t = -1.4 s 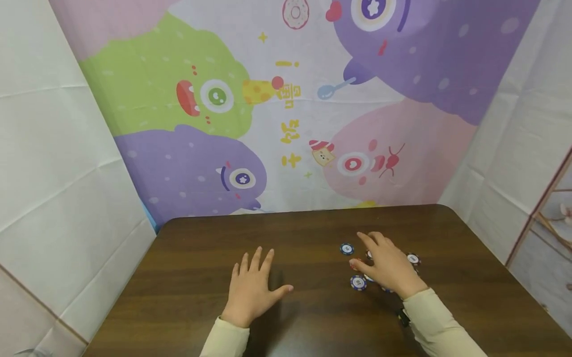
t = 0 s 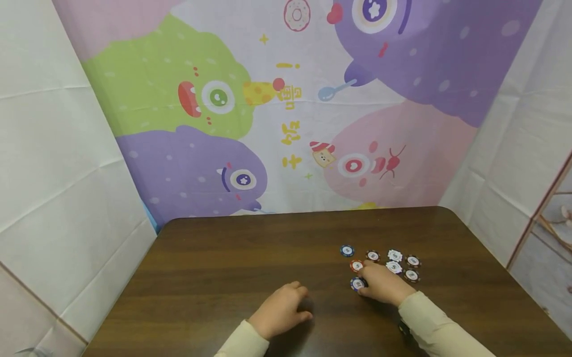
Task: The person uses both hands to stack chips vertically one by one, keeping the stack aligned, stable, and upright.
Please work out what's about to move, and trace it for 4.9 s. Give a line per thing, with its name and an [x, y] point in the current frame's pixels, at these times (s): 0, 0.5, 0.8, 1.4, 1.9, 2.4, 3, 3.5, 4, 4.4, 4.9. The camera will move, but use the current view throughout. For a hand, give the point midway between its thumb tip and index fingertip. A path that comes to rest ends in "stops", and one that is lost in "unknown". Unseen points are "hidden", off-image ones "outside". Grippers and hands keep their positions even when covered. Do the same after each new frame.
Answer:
purple poker chip: [357, 284] [357, 284] [351, 287] [333, 300] [322, 309] [320, 311] stops
left hand: [307, 301] [309, 304] [311, 303] [316, 301] [315, 305] [316, 307] [315, 309] stops
right hand: [354, 283] [356, 283] [350, 284] [330, 295] [320, 306] [318, 308] [328, 293] [347, 272] [365, 270] [367, 273] [367, 275]

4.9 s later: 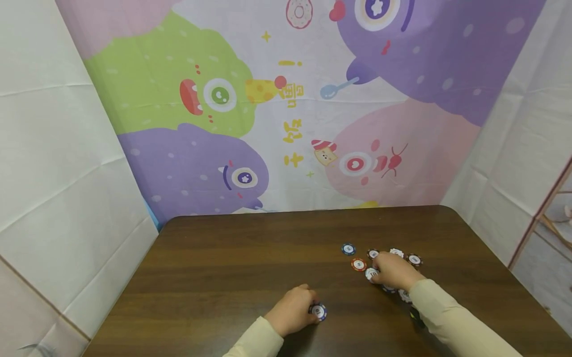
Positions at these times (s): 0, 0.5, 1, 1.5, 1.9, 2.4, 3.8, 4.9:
white and light-blue poker chip: [372, 274] [370, 274] [357, 275] [340, 289] [328, 301] [321, 309] stops
right hand: [368, 274] [366, 273] [350, 272] [334, 284] [324, 296] [317, 305] [328, 279] [353, 264]

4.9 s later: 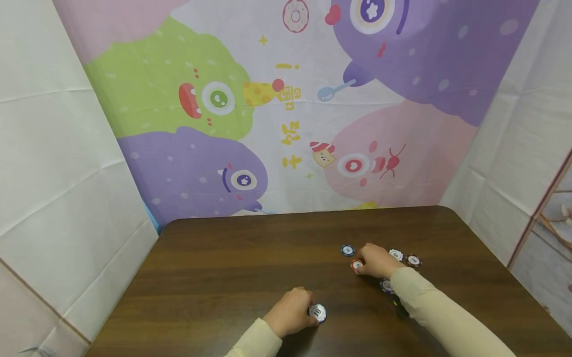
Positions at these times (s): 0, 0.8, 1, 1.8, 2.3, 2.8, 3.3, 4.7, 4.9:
red poker chip: [357, 266] [356, 265] [356, 265] [345, 273] [333, 290] [325, 307] [321, 311] stops
right hand: [352, 265] [353, 263] [353, 264] [340, 270] [329, 285] [322, 301] [318, 306] [318, 290] [323, 275]

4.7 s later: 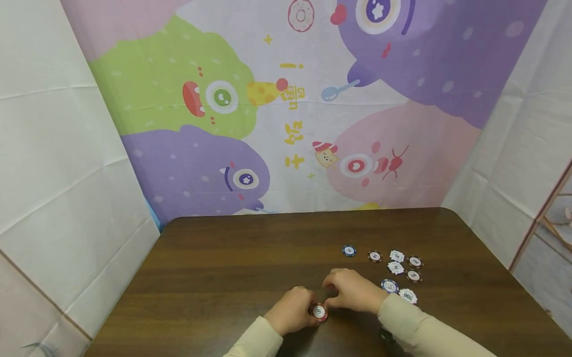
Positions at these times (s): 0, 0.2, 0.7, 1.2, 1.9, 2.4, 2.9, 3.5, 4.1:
blue poker chip: [349, 251] [349, 251] [349, 251] [349, 251] [348, 251] [348, 252] [343, 257] [334, 277] [332, 288]
right hand: [320, 290] [325, 275] [337, 245] [345, 246] [344, 251] [347, 249] [339, 256] [330, 272] [329, 284]

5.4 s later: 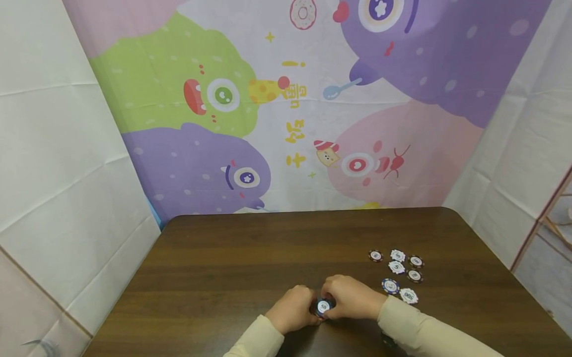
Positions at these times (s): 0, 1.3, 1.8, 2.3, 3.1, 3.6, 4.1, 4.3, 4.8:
white and dark-blue poker chip: [391, 286] [391, 286] [391, 286] [391, 286] [389, 285] [387, 285] [368, 280] [357, 280] [334, 290]
right hand: [321, 302] [319, 298] [352, 276] [379, 277] [383, 286] [380, 284] [361, 277] [350, 275] [328, 286]

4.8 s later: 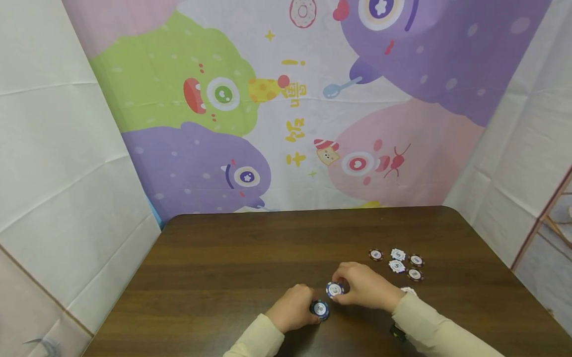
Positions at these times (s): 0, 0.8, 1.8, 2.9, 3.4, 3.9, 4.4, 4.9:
white and dark-blue poker chip: [334, 290] [323, 302] [319, 307] stops
white poker chip: [408, 292] [408, 292] [408, 292] [408, 292] [408, 292] [407, 293] [403, 291] [391, 286]
right hand: [329, 285] [318, 298] [317, 299] [379, 275] [395, 284] [396, 288] [393, 287] [380, 281]

